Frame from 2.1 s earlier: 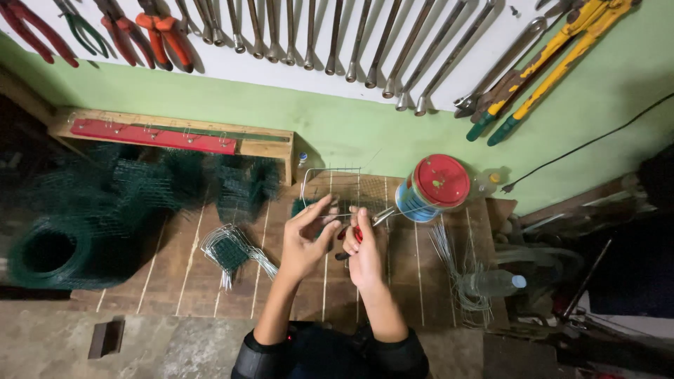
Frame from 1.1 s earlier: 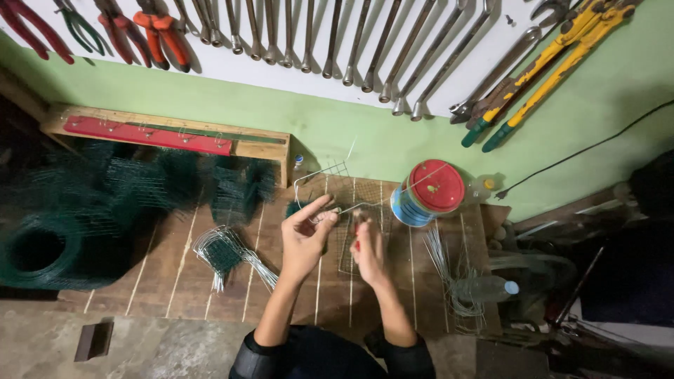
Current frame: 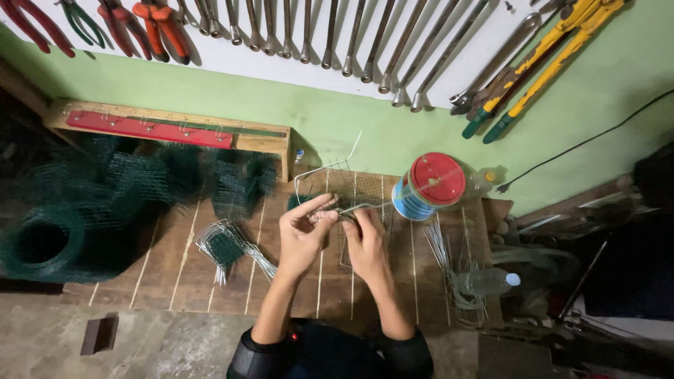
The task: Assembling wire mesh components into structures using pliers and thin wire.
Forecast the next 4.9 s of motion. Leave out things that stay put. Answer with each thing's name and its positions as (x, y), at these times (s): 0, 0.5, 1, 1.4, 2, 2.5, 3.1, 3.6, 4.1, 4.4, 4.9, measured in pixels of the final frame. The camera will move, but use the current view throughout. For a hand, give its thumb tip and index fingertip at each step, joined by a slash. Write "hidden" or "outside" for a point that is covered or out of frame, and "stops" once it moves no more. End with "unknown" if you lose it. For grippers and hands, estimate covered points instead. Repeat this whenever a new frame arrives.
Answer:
red-handled pliers: (357, 224) (362, 218) (356, 222) (352, 226) (358, 218) (331, 230) (311, 231) stops
bent wire frame with mesh: (324, 189) (330, 191) (327, 193) (327, 195) (310, 189) (289, 194) (272, 198) (274, 191) (271, 190) stops
left hand: (334, 216)/(331, 196) (336, 219)/(334, 196) (337, 216)/(335, 201) (332, 212)/(332, 198) (321, 218)/(315, 193) (304, 225)/(294, 192) (288, 221)/(281, 202) (284, 213)/(279, 189) (286, 220)/(281, 190) (282, 215)/(275, 194) (259, 206)/(247, 181)
right hand: (344, 220)/(347, 207) (345, 221)/(354, 206) (345, 217)/(343, 213) (342, 220)/(343, 226) (346, 208)/(341, 214) (326, 216)/(321, 223) (305, 219)/(302, 223) (306, 216)/(302, 220) (305, 214)/(301, 220) (295, 220)/(290, 228) (301, 218)/(295, 223)

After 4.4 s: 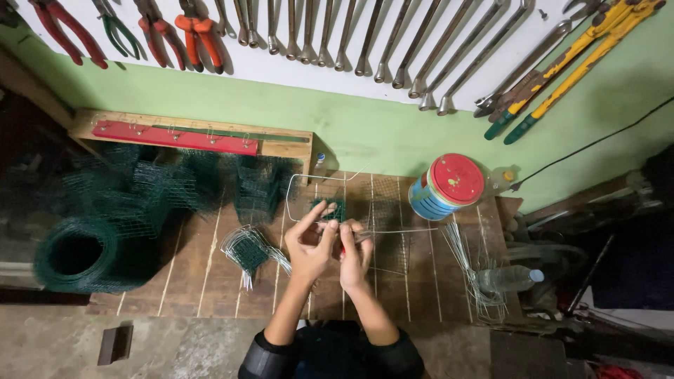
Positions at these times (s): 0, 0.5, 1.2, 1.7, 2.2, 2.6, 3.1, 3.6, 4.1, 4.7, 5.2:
red-handled pliers: (356, 239) (359, 238) (356, 232) (376, 222) (377, 226) (372, 228) (374, 228) (380, 221) (391, 223) (413, 215) (407, 218)
bent wire frame with mesh: (317, 200) (320, 203) (327, 199) (349, 197) (352, 200) (349, 202) (350, 203) (356, 198) (361, 201) (390, 188) (386, 195)
left hand: (334, 223)/(325, 203) (314, 216)/(300, 191) (331, 217)/(310, 215) (327, 228)/(325, 208) (327, 226)/(324, 215) (321, 218)/(297, 198) (322, 220)/(305, 202) (334, 225)/(331, 206) (345, 223)/(337, 213) (365, 224)/(330, 195) (382, 223)/(378, 210)
right hand: (346, 228)/(341, 236) (353, 226)/(346, 231) (345, 228)/(343, 230) (368, 211)/(366, 222) (367, 215)/(363, 223) (360, 220)/(359, 230) (363, 219)/(361, 230) (369, 213)/(370, 223) (380, 213)/(378, 224) (407, 203)/(408, 209) (398, 210)/(397, 218)

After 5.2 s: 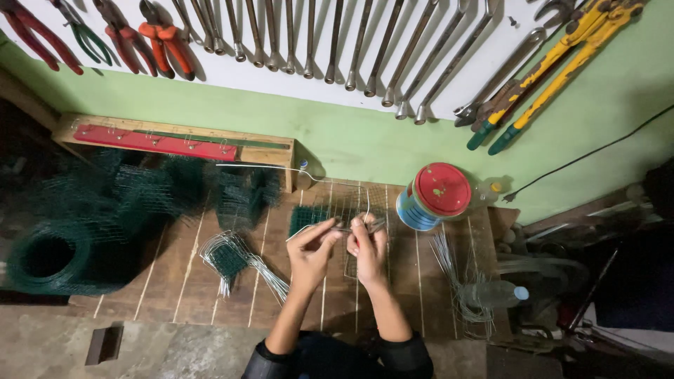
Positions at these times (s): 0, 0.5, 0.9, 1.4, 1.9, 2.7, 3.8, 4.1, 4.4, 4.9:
red-handled pliers: (365, 231) (362, 237) (361, 241) (356, 242) (353, 248) (373, 240) (369, 247) stops
bent wire frame with mesh: (343, 205) (340, 210) (339, 214) (336, 215) (337, 216) (349, 243) (335, 218) (338, 219) (344, 220) (338, 224)
left hand: (338, 235)/(335, 221) (327, 233)/(330, 221) (328, 236)/(326, 222) (335, 245)/(329, 222) (329, 241)/(327, 225) (312, 249)/(330, 231) (332, 244)/(333, 235) (332, 242)/(328, 221) (336, 249)/(335, 228) (331, 246)/(332, 234)
right hand: (357, 222)/(356, 229) (353, 226)/(353, 239) (349, 231)/(352, 246) (350, 229)/(349, 237) (343, 236)/(340, 247) (357, 233)/(352, 234) (363, 233)/(361, 241) (364, 236)/(361, 242) (370, 235)/(367, 247) (366, 237)/(361, 243)

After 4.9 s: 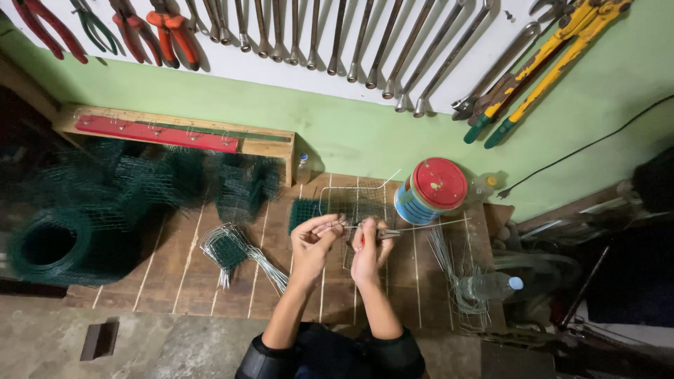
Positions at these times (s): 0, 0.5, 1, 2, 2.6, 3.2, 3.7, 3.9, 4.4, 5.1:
red-handled pliers: (376, 235) (371, 235) (371, 237) (373, 234) (350, 234) (313, 232) (260, 256) (261, 257) (259, 252) (298, 270)
bent wire frame with mesh: (343, 207) (341, 206) (341, 207) (319, 221) (283, 219) (211, 236) (226, 239) (228, 238) hidden hidden
left hand: (337, 228)/(337, 217) (343, 236)/(337, 210) (341, 237)/(338, 210) (303, 217)/(305, 204) (275, 220)/(267, 205) (202, 244)/(186, 235) (225, 258)/(214, 249) (223, 256)/(214, 248) (235, 259)/(209, 244) (232, 279)/(209, 264)
right hand: (371, 220)/(366, 227) (370, 220)/(366, 223) (369, 222)/(366, 235) (371, 219)/(364, 212) (343, 233)/(336, 224) (313, 234)/(305, 227) (264, 264)/(264, 255) (265, 263)/(272, 265) (264, 257)/(270, 251) (305, 282)/(304, 266)

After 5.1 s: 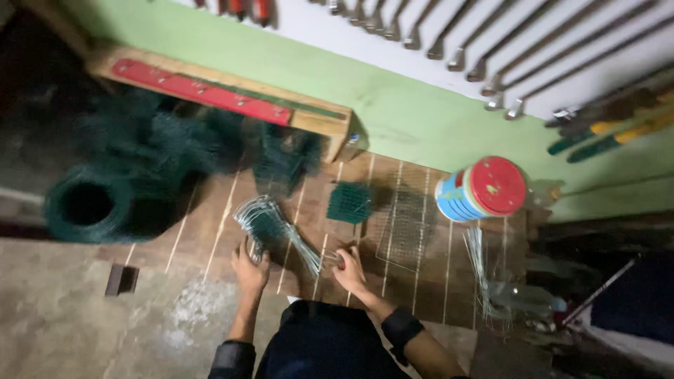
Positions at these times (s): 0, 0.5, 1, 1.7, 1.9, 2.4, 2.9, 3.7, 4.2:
red-handled pliers: (339, 260) (365, 262) (332, 250) (446, 321) stops
bent wire frame: hidden hidden hidden hidden hidden (367, 241) (382, 237) (309, 202) (307, 200)
left hand: (267, 254)/(245, 236) (278, 258)/(270, 240) (293, 247)/(290, 230) (364, 232)/(363, 221) (363, 230)/(361, 225) (362, 230)/(364, 222) (361, 239)/(366, 230) (288, 216)/(289, 202) (288, 216)/(289, 201)
right hand: (336, 265)/(338, 249) (361, 263)/(358, 255) (331, 247)/(330, 236) (372, 246)/(380, 238) (371, 242)/(367, 241) (382, 241)/(377, 238) (394, 251)/(399, 238) (337, 232)/(354, 200) (344, 217)/(365, 193)

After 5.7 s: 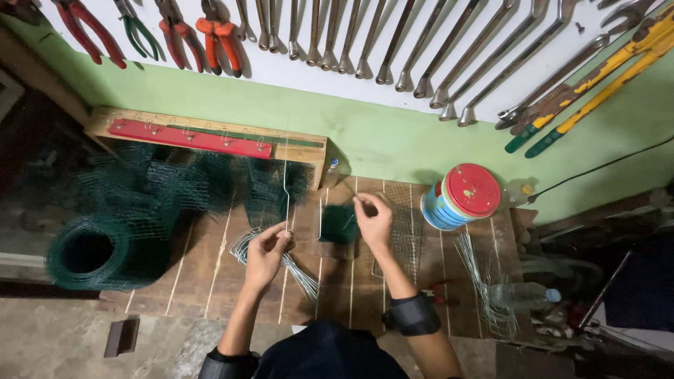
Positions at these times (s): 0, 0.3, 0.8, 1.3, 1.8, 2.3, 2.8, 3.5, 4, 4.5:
bent wire frame: (303, 219) (307, 214) (314, 215) (329, 222) (327, 221) (327, 224) (326, 222) (322, 215) (319, 214) (339, 210)
small green mesh square: (345, 200) (377, 170) (363, 200) (338, 214) (335, 212) (334, 216) (337, 215) (333, 212) (332, 217) (344, 220)
left hand: (288, 235)/(289, 224) (289, 231)/(291, 221) (296, 224)/(298, 213) (306, 229)/(311, 217) (304, 227)/(309, 217) (303, 229)/(308, 216) (300, 224)/(304, 211) (332, 231)/(291, 194) (335, 226)/(316, 193) (344, 229)/(321, 193)
right hand: (356, 200)/(359, 195) (390, 187)/(389, 179) (369, 204)/(379, 182) (352, 212)/(361, 205) (352, 215)/(355, 209) (349, 215)/(355, 210) (355, 216)/(361, 213) (348, 207)/(356, 203) (348, 212)/(359, 204) (377, 217)/(395, 202)

